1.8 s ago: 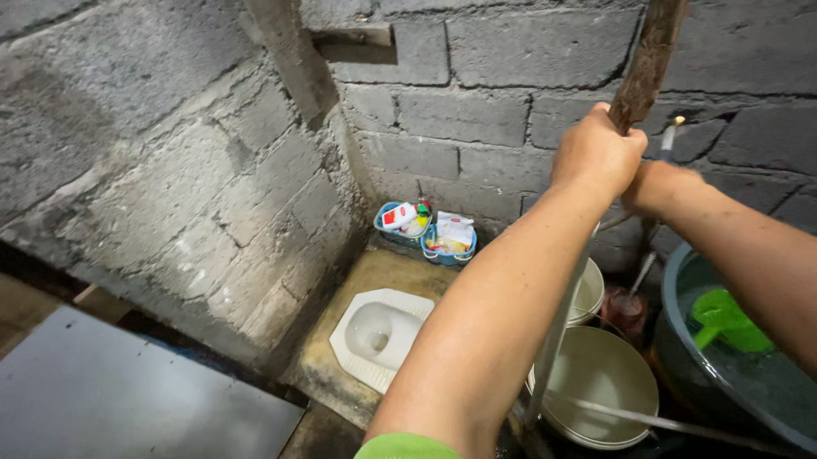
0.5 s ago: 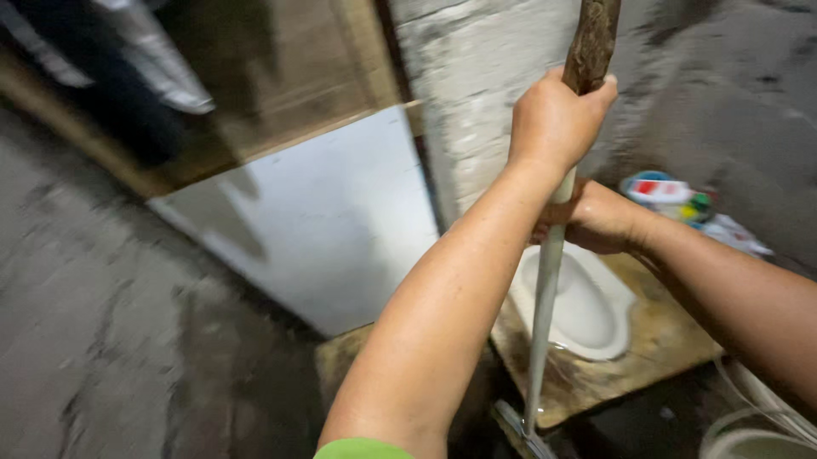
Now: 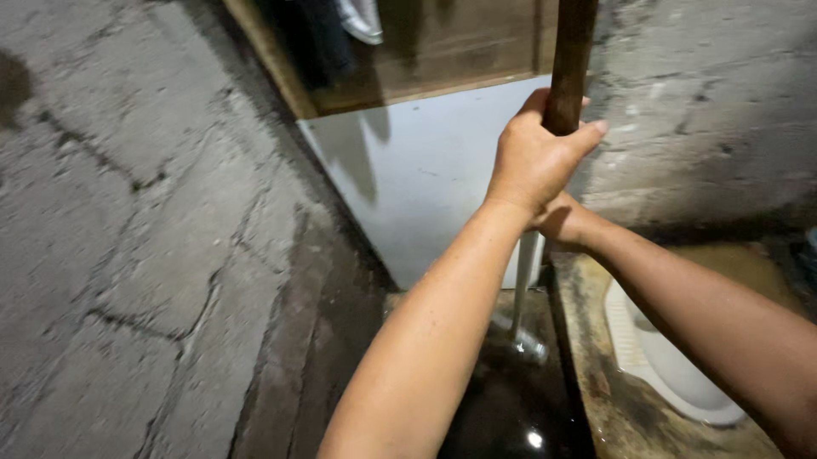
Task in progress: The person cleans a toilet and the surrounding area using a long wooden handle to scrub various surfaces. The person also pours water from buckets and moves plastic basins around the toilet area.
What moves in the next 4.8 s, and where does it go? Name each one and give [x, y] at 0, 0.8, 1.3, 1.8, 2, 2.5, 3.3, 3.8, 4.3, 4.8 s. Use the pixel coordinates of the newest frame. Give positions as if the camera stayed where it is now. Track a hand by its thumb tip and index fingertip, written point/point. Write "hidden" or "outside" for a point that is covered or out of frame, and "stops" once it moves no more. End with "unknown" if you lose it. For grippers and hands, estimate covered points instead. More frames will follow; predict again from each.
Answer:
long wooden-handled scrub brush: [546, 210] [567, 86] [526, 51] [512, 106] [502, 177] [484, 72] [475, 177] [527, 126] [504, 178] [468, 125]
left hand: [599, 127]/[578, 106] [586, 49]/[576, 68] [535, 19]/[526, 49] [501, 95]/[502, 105] [507, 79]/[505, 92] [472, 51]/[475, 61] [468, 47]/[466, 60] [508, 105]/[510, 86] [500, 69]/[501, 85] [454, 101]/[455, 106]
right hand: [505, 222]/[500, 203] [524, 192]/[524, 191] [493, 187]/[505, 182] [478, 209]/[487, 206] [479, 219]/[489, 224] [455, 189]/[463, 184] [466, 216]/[473, 220] [479, 200]/[486, 191] [491, 234]/[499, 231] [443, 194]/[447, 185]

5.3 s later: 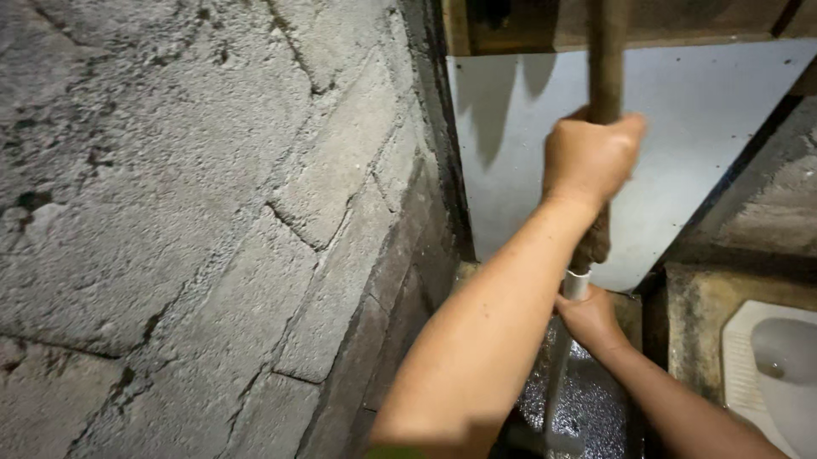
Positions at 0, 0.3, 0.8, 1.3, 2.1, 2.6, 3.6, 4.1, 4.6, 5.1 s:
long wooden-handled scrub brush: [594, 240] [544, 211] [492, 173] [481, 194] [480, 138] [472, 135] [465, 155] [494, 105] [501, 147] [525, 218]
left hand: [636, 117]/[627, 142] [570, 70]/[556, 99] [491, 158]/[487, 173] [457, 63]/[457, 85] [484, 123]/[480, 138] [464, 118]/[465, 131] [471, 139]/[467, 146] [486, 105]/[483, 119] [491, 125]/[492, 136] [511, 100]/[514, 119]
right hand: [550, 292]/[559, 295] [506, 254]/[513, 254] [474, 229]/[479, 219] [466, 248]/[474, 249] [464, 195]/[474, 190] [458, 225]/[466, 218] [459, 176]/[465, 173] [460, 256]/[465, 243] [464, 218]/[469, 198] [508, 273]/[511, 267]

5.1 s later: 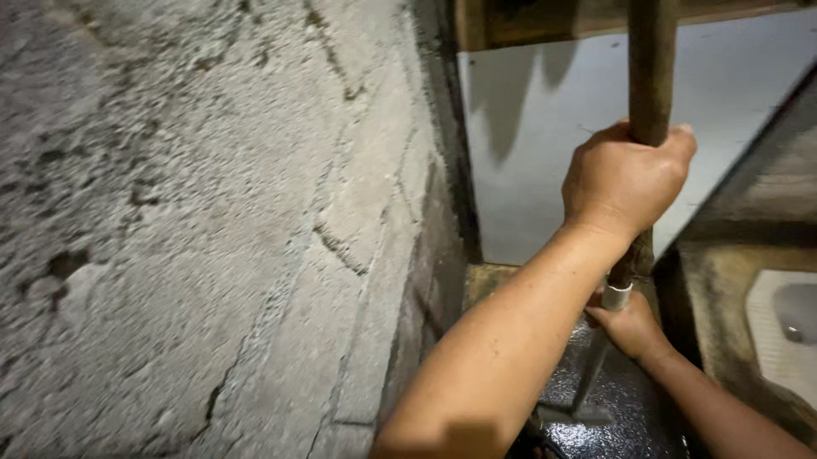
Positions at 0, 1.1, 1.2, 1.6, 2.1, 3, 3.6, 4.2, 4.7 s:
long wooden-handled scrub brush: [634, 255] [731, 281] [741, 265] [772, 203] [726, 266] outside outside hidden outside
left hand: [684, 126]/[665, 146] outside/[812, 175] outside outside outside/[784, 191] outside unknown
right hand: [585, 307]/[584, 298] [650, 343]/[662, 346] [655, 333]/[664, 335] [626, 237]/[626, 223] [652, 332]/[653, 331] [729, 437]/[753, 420] outside outside outside

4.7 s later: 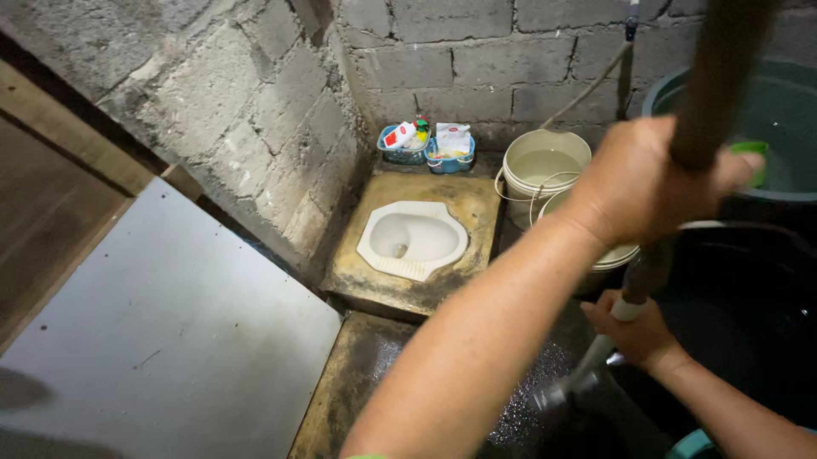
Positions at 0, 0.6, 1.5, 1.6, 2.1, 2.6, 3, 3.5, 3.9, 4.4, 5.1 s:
long wooden-handled scrub brush: [652, 261] [721, 186] [597, 232] [651, 152] [616, 218] [689, 92] [505, 137] [306, 210] [158, 213] [75, 219] outside
left hand: [748, 162]/[709, 174] [764, 215]/[733, 189] [707, 146]/[667, 136] [688, 175]/[655, 162] [669, 129]/[646, 149] [734, 94]/[698, 102] [492, 19]/[497, 66] [211, 90]/[221, 113] [117, 194]/[119, 214] [81, 193]/[80, 210] [60, 153]/[69, 165]
right hand: [585, 309]/[599, 323] [577, 260]/[586, 262] [544, 250]/[557, 261] [537, 250]/[549, 261] [573, 289]/[583, 302] [604, 217]/[604, 215] [502, 211]/[515, 215] [319, 265]/[319, 259] [251, 316]/[253, 307] [195, 271]/[160, 251] outside

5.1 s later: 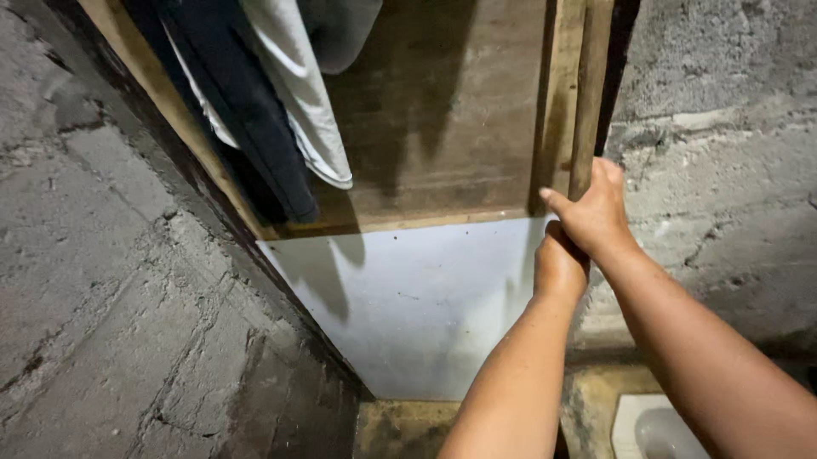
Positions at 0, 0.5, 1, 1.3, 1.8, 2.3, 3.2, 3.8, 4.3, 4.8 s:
long wooden-handled scrub brush: [578, 189] [564, 177] [577, 177] [582, 187] [572, 208] [541, 271] [521, 307] [530, 332] outside outside
wooden door with white lower panel: [408, 198] [408, 198] [416, 188] [420, 200] [416, 230] [373, 312] [362, 411] outside hidden hidden
left hand: [579, 229]/[572, 235] [582, 220]/[568, 222] [586, 221]/[571, 222] [589, 222]/[577, 220] [589, 242]/[578, 233] [555, 308]/[538, 298] [539, 351]/[521, 345] [564, 369]/[536, 354] [482, 435]/[463, 413] outside
right hand: [545, 192]/[573, 161] [538, 183]/[578, 135] [550, 184]/[592, 142] [561, 196]/[603, 150] [547, 224]/[570, 156] [519, 288]/[529, 220] [504, 355]/[463, 289] [512, 380]/[473, 336] outside outside

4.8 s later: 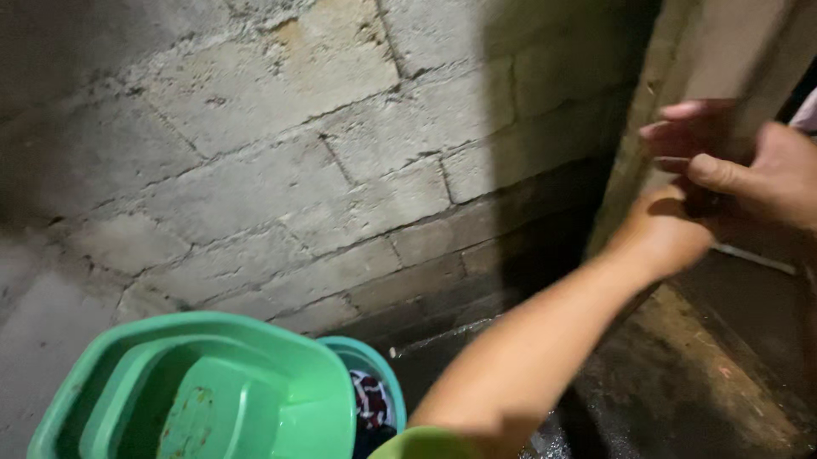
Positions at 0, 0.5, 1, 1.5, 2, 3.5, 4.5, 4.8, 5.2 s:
long wooden-handled scrub brush: [715, 191] [542, 243] [541, 258] [504, 311] [488, 290] [589, 262] [587, 244] [656, 294] [536, 277]
left hand: [726, 216]/[713, 197] [577, 166]/[571, 189] [492, 181]/[491, 187] [449, 236]/[463, 267] [476, 112]/[476, 140] [576, 227]/[571, 235] [618, 138]/[595, 178] [668, 256]/[656, 273] [590, 154]/[567, 198]
right hand: [696, 161]/[680, 117] [511, 290]/[509, 273] [552, 317]/[560, 298] [528, 361]/[541, 353] [483, 321]/[478, 295] [611, 315]/[605, 299] [567, 307]/[561, 292] [660, 329]/[668, 323] [507, 310]/[511, 269]

